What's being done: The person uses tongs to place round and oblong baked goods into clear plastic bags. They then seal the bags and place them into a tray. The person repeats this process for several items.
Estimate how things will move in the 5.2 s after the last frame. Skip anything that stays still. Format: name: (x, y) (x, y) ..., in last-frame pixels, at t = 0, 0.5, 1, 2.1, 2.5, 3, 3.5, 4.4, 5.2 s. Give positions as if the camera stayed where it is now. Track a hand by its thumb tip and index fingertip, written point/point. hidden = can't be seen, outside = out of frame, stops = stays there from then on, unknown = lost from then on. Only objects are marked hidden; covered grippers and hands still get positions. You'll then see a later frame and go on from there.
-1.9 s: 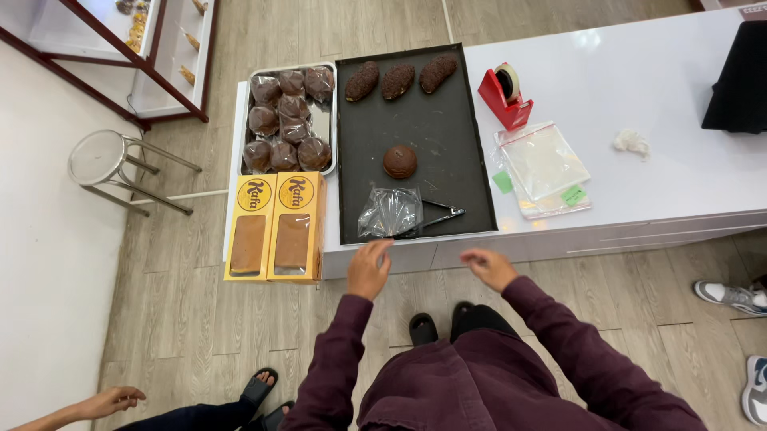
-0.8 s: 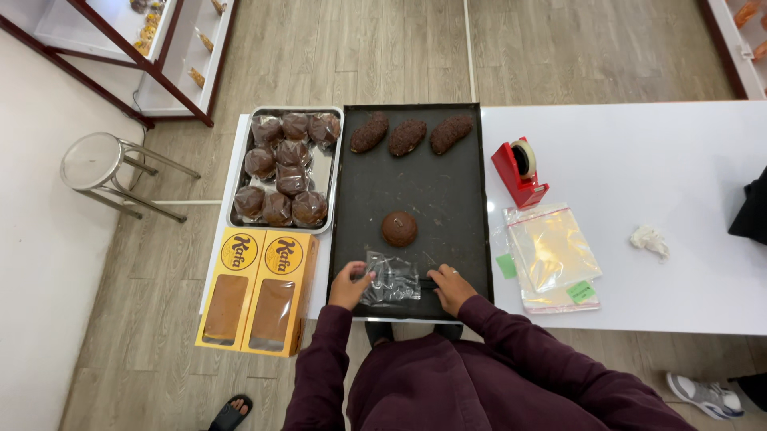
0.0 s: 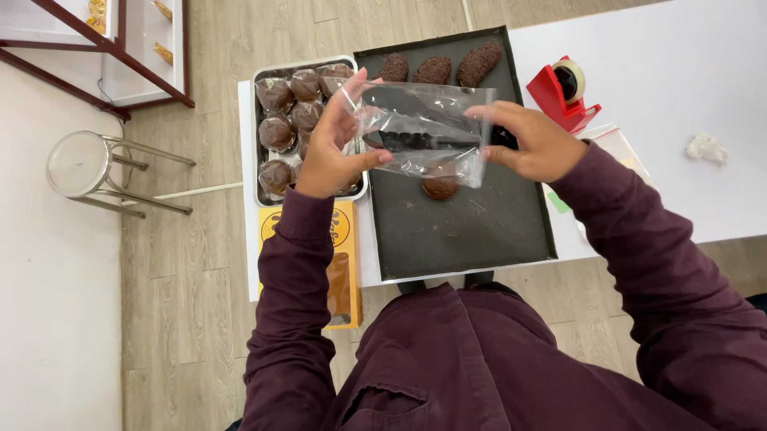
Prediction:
black tongs: (441, 127) (450, 156) (469, 139) (431, 196) (416, 200) (430, 206) (473, 190) (475, 193) (450, 184)
small clear plastic bag: (422, 132) (401, 148) (422, 134) (417, 198) (394, 194) (374, 199) (362, 206) (378, 189) (410, 173)
round brown bun: (440, 181) (440, 181) (440, 181) (440, 181) (440, 181) (440, 181) (440, 181) (435, 188) (402, 175)
left hand: (394, 161)/(362, 79) (378, 147)/(368, 85) (350, 126)/(366, 104) (324, 213)/(339, 165) (331, 189)/(351, 169) (335, 198)/(342, 189) (321, 212)/(332, 205) (347, 198)/(348, 192) (362, 186)/(392, 163)
right hand: (482, 158)/(468, 120) (478, 177)/(476, 157) (492, 160)/(489, 118) (455, 220)/(457, 196) (439, 222)/(442, 193) (444, 236)/(446, 199) (485, 219)/(496, 188) (497, 220)/(500, 191) (464, 208)/(469, 178)

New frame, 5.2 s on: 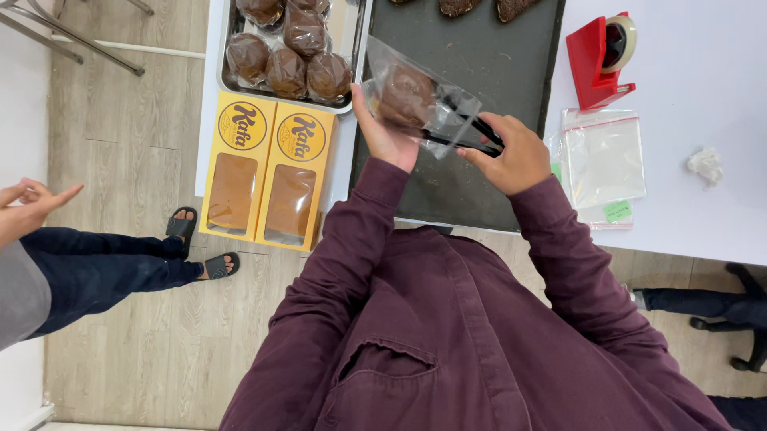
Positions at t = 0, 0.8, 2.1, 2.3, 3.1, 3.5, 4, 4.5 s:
black tongs: (455, 125) (478, 129) (487, 173) stops
small clear plastic bag: (415, 98) (340, 66) (404, 128) (429, 147) (458, 150) (448, 147) (442, 144) (446, 136)
round brown bun: (405, 97) (338, 64) (401, 125) (419, 155) (458, 159) (450, 157) (442, 149) (444, 145)
left hand: (355, 96)/(396, 79) (293, 65)/(318, 52) (334, 136)/(389, 108) (372, 115)/(423, 128) (424, 134)/(452, 136) (411, 134)/(439, 136) (404, 134)/(428, 135) (413, 121)/(438, 127)
right hand: (460, 157)/(476, 124) (496, 172)/(517, 137) (420, 117)/(424, 118) (459, 94)/(443, 132) (477, 126)/(463, 125) (478, 125)/(466, 128) (486, 124)/(449, 130) (440, 193)/(452, 164)

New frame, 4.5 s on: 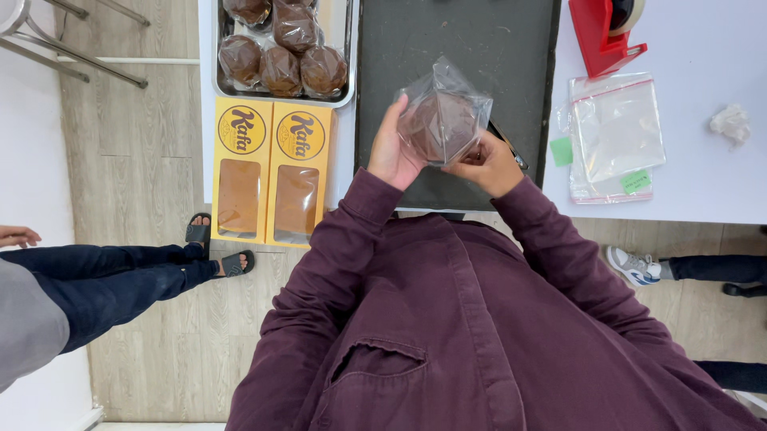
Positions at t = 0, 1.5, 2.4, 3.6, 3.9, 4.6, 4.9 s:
small clear plastic bag: (443, 117) (449, 126) (445, 122) (430, 131) (425, 129) stops
round brown bun: (441, 127) (449, 125) (449, 124) (430, 131) (424, 129) stops
left hand: (408, 104)/(435, 109) (412, 98)/(439, 106) (410, 103)/(427, 108) (392, 118)/(423, 117) (385, 115)/(414, 108) (380, 113)/(412, 114) (384, 110)/(420, 114)
right hand: (442, 177)/(451, 146) (468, 131)/(465, 135) (492, 106)/(465, 103) (446, 93)/(434, 107) (462, 93)/(447, 94) (443, 162)/(448, 148) (449, 160)/(452, 149)

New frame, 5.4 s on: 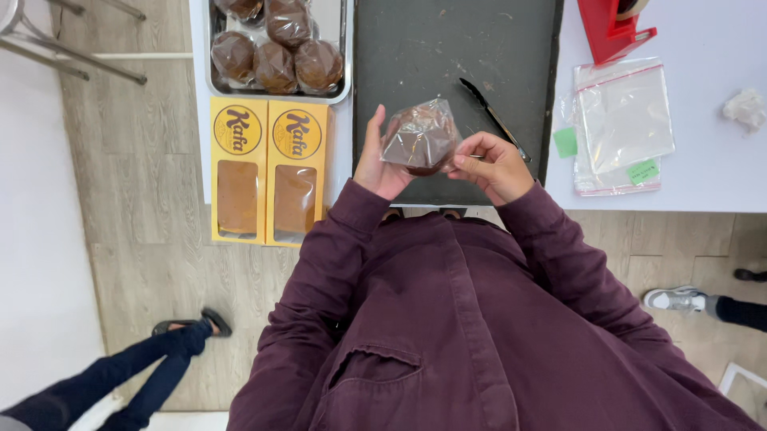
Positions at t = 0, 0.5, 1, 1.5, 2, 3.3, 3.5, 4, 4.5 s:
small clear plastic bag: (421, 136) (410, 133) (408, 144) (410, 135) (389, 105) (387, 131) (383, 143) (368, 178) (393, 183)
round brown bun: (421, 140) (406, 135) (404, 147) (406, 136) (388, 110) (392, 131) (390, 142) (378, 179) (396, 184)
left hand: (387, 109)/(425, 119) (370, 119)/(406, 119) (366, 137)/(397, 133) (370, 130)/(401, 124) (352, 102)/(378, 101) (362, 108)/(399, 120) (368, 115)/(400, 127) (371, 140)/(401, 166) (396, 145)/(401, 168)
right hand: (454, 165)/(456, 157) (683, 7)/(650, 9) (646, 12)/(625, 38) (624, 60)/(617, 79) (442, 133)/(446, 151) (426, 128)/(432, 136) (419, 136)/(429, 145) (405, 171)/(416, 168) (413, 159)/(435, 166)

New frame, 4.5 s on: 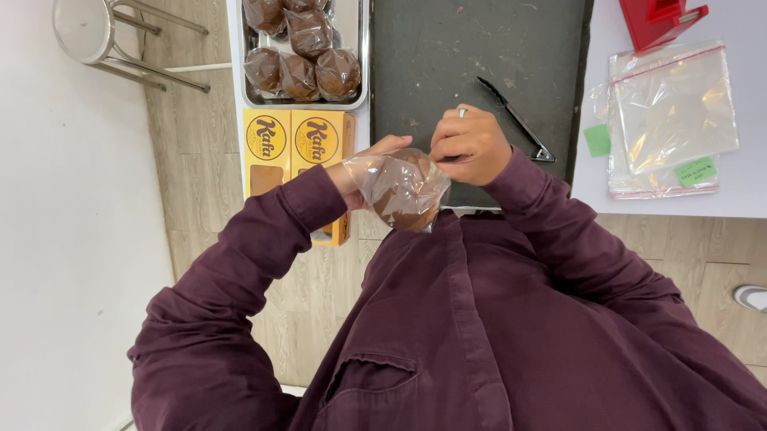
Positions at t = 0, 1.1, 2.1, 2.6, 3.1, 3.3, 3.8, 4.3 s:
small clear plastic bag: (401, 188) (428, 151) (444, 117) (412, 47) (345, 10) (345, 21) (344, 7) (344, 7)
round brown bun: (405, 189) (428, 151) (444, 119) (413, 50) (345, 10) (345, 21) (344, 7) (344, 7)
left hand: (407, 151)/(418, 171) (383, 129)/(411, 144) (367, 145)/(373, 133) (375, 198)/(387, 193) (342, 252)/(351, 244) (341, 251)/(350, 244) (344, 243)/(355, 237) (382, 185)/(396, 182)
right hand: (418, 166)/(441, 172) (441, 128)/(432, 136) (468, 98)/(448, 99) (421, 32)/(402, 34) outside outside/(321, 11) outside (500, 207)/(491, 205)

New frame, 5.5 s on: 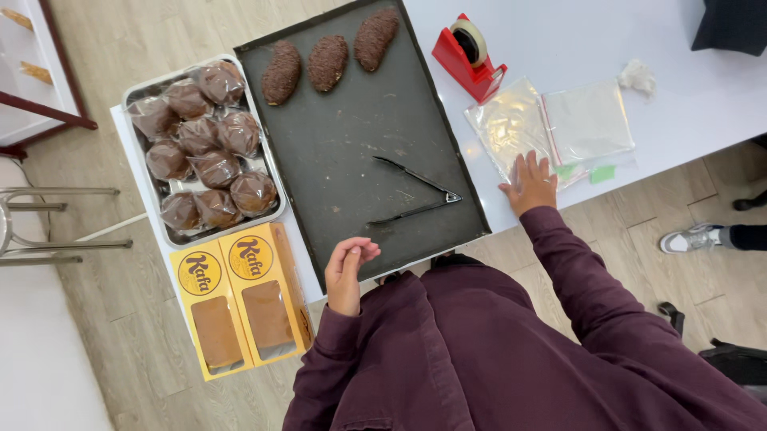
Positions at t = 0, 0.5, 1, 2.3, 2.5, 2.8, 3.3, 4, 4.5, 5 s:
pack of small clear bags: (587, 122) (587, 122) (587, 122) (574, 148) stops
pack of large clear bags: (515, 134) (519, 144) (519, 135) (482, 117) (432, 119) (325, 142) (307, 145) (392, 137) (400, 149) (428, 131)
left hand: (357, 254)/(368, 247) (337, 261)/(347, 251) (353, 256)/(364, 251) (467, 161)/(458, 136) (415, 165)/(414, 160) (342, 176)/(324, 157) (345, 216)/(330, 191) (342, 214)/(317, 191) (370, 217)/(381, 194) (415, 209)/(399, 192)
right hand: (502, 189)/(521, 163) (533, 194)/(549, 208) (505, 181)/(520, 170) (526, 177)/(529, 153) (553, 139)/(524, 131) (429, 168)/(444, 145) (412, 174)/(434, 163) (456, 125)/(461, 117) (473, 123)/(481, 113) (484, 125)/(492, 129)

